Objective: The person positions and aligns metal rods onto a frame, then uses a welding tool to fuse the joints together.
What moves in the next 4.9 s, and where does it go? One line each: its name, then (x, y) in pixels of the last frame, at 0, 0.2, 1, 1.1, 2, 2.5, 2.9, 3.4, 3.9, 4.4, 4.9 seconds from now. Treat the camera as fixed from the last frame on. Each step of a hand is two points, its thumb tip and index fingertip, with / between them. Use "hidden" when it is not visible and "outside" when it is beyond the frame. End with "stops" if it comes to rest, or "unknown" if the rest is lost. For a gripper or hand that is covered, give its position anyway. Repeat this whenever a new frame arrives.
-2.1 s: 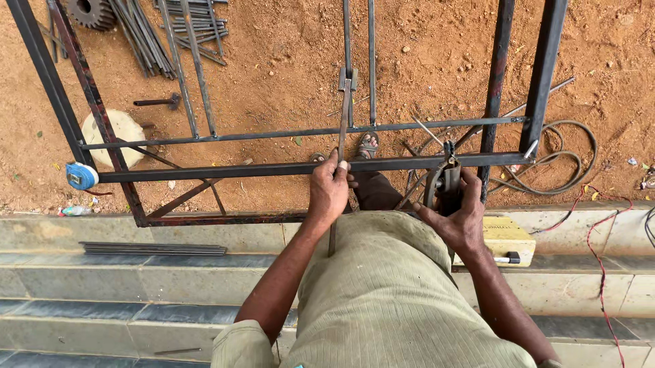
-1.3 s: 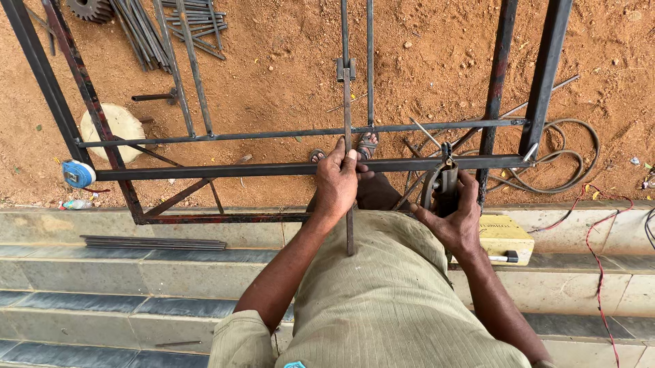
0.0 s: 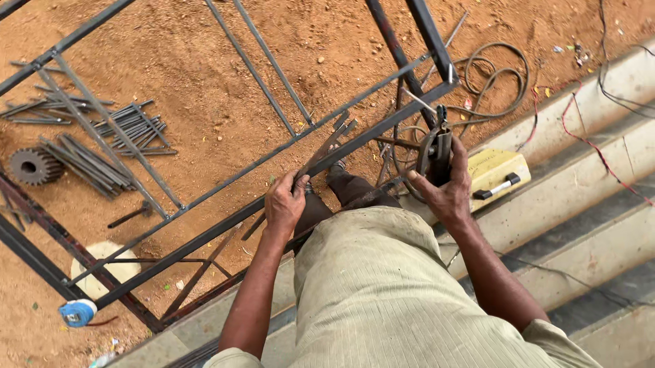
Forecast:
metal bar tool with forked head: (304, 171) (309, 167) (350, 141) (352, 139) (359, 140) stops
black welding electrode holder: (437, 151) (458, 172) (463, 166) (462, 162) (433, 155) (429, 150) stops
left hand: (307, 176)/(297, 171) (316, 169)/(308, 162) (347, 145)/(349, 134) (350, 143)/(352, 132) (360, 146)/(359, 130) stops
right hand: (410, 175)/(450, 136) (424, 188)/(470, 159) (430, 190)/(487, 156) (428, 187)/(485, 153) (401, 173)/(453, 148) (398, 168)/(449, 144) stops

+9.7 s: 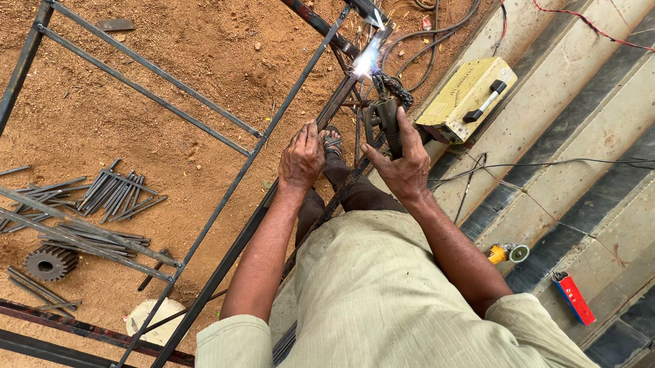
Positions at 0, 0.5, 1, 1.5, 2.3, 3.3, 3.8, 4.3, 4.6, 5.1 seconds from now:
black welding electrode holder: (386, 121) (385, 121) (385, 122) (384, 123) (382, 125) (422, 131) (410, 129) (397, 115) (389, 107) (384, 108)
left hand: (321, 135)/(310, 121) (321, 135)/(310, 122) (320, 135)/(310, 122) (321, 135)/(310, 123) (321, 134)/(311, 121) (307, 128)/(299, 129) (324, 130)/(313, 123) (328, 126)/(315, 120) stops
right hand: (364, 150)/(400, 110) (364, 150)/(399, 110) (363, 151)/(398, 109) (362, 152)/(397, 109) (360, 152)/(395, 110) (394, 153)/(438, 119) (382, 156)/(425, 118) (372, 142)/(411, 101) (366, 136)/(404, 94) (361, 136)/(398, 94)

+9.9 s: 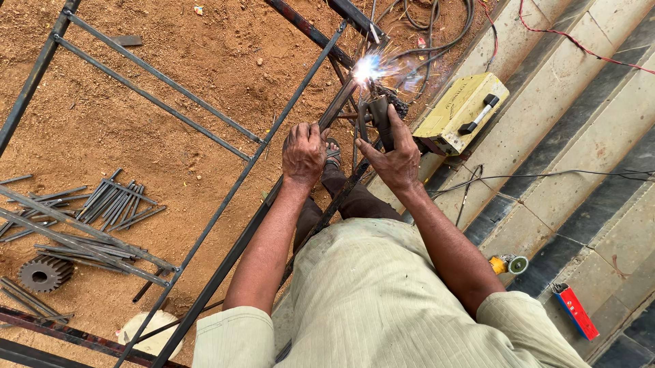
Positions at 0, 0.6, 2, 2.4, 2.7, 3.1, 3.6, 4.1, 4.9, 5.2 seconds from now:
metal bar tool with forked head: (316, 131) (316, 131) (317, 129) (314, 133) (312, 134) (323, 152) (255, 241) (180, 352) outside outside
black welding electrode holder: (378, 118) (376, 119) (411, 134) (402, 130) (403, 131) (401, 130) (401, 130) (401, 130) hidden hidden
left hand: (326, 133)/(314, 125) (326, 133)/(313, 124) (327, 132)/(313, 125) (323, 134)/(310, 127) (320, 131)/(306, 129) (319, 148)/(331, 157) (257, 247)/(266, 243) (203, 360)/(195, 353) outside outside
right hand: (358, 145)/(391, 106) (357, 146)/(390, 107) (399, 141)/(409, 132) (392, 140)/(400, 131) (396, 145)/(403, 139) (361, 196)/(357, 185) (287, 276)/(284, 277) (233, 341)/(246, 342) outside outside

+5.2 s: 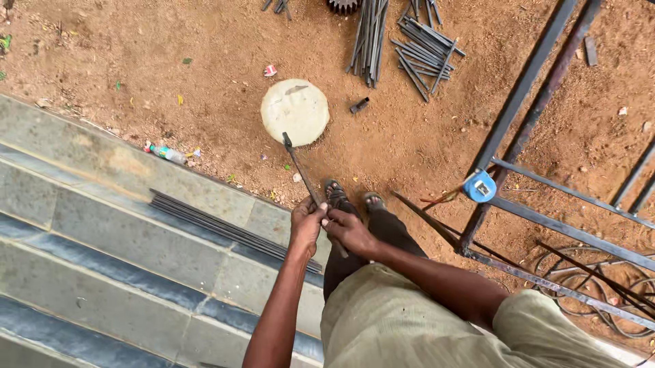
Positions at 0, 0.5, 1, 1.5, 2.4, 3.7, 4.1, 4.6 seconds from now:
metal bar tool with forked head: (312, 194) (305, 68) (327, 21) (327, 32) (328, 37) (327, 32) (331, 28) (333, 24)
short square steel rod: (411, 70) (411, 70) (411, 70) (411, 70) (360, 14) (357, 14) (352, 8) (352, 7)
left hand: (327, 204)/(328, 197) (294, 94)/(294, 88) (323, 26)/(323, 29) (322, 39)/(322, 44) (323, 41)/(323, 45) (321, 39)/(320, 42) (321, 42)/(320, 42) (326, 39)/(327, 45)
right hand: (326, 221)/(328, 226) (371, 83)/(371, 84) (368, 58)/(377, 58) (396, 66)/(404, 63) (361, 19)/(362, 19) (360, 17)/(360, 15) (357, 21)/(362, 19) (358, 19)/(360, 23)

